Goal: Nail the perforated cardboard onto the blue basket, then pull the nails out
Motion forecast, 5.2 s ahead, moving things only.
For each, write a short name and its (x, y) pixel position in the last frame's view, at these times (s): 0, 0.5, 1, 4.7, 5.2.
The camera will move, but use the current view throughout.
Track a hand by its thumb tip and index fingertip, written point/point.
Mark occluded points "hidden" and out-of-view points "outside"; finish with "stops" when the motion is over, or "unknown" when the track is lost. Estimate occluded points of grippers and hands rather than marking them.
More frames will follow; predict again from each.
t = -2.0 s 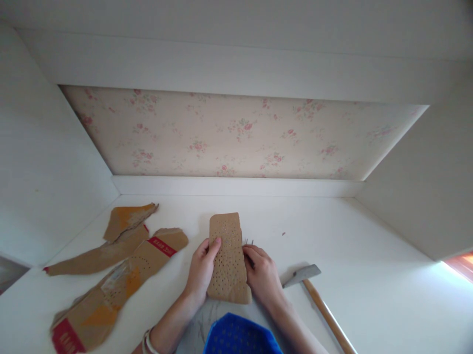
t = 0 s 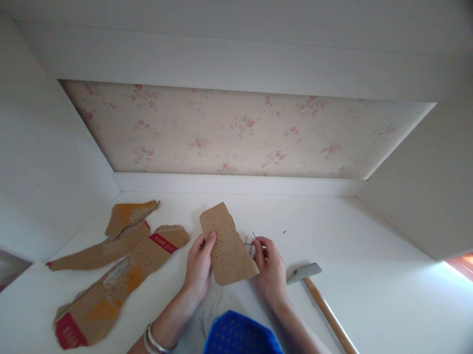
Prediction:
perforated cardboard piece: (228, 245) (222, 229) (224, 231) hidden (252, 330)
thin metal nail: (255, 237) hidden hidden (313, 328) hidden
right hand: (258, 243)/(253, 243) (250, 250)/(242, 251) (250, 253)/(242, 252) (329, 339)/(316, 328) unknown

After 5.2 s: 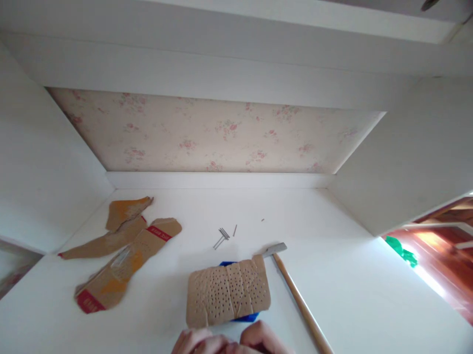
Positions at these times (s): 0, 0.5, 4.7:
perforated cardboard piece: (228, 292) (228, 292) (241, 287)
wooden-handled hammer: (290, 283) (290, 283) (293, 273)

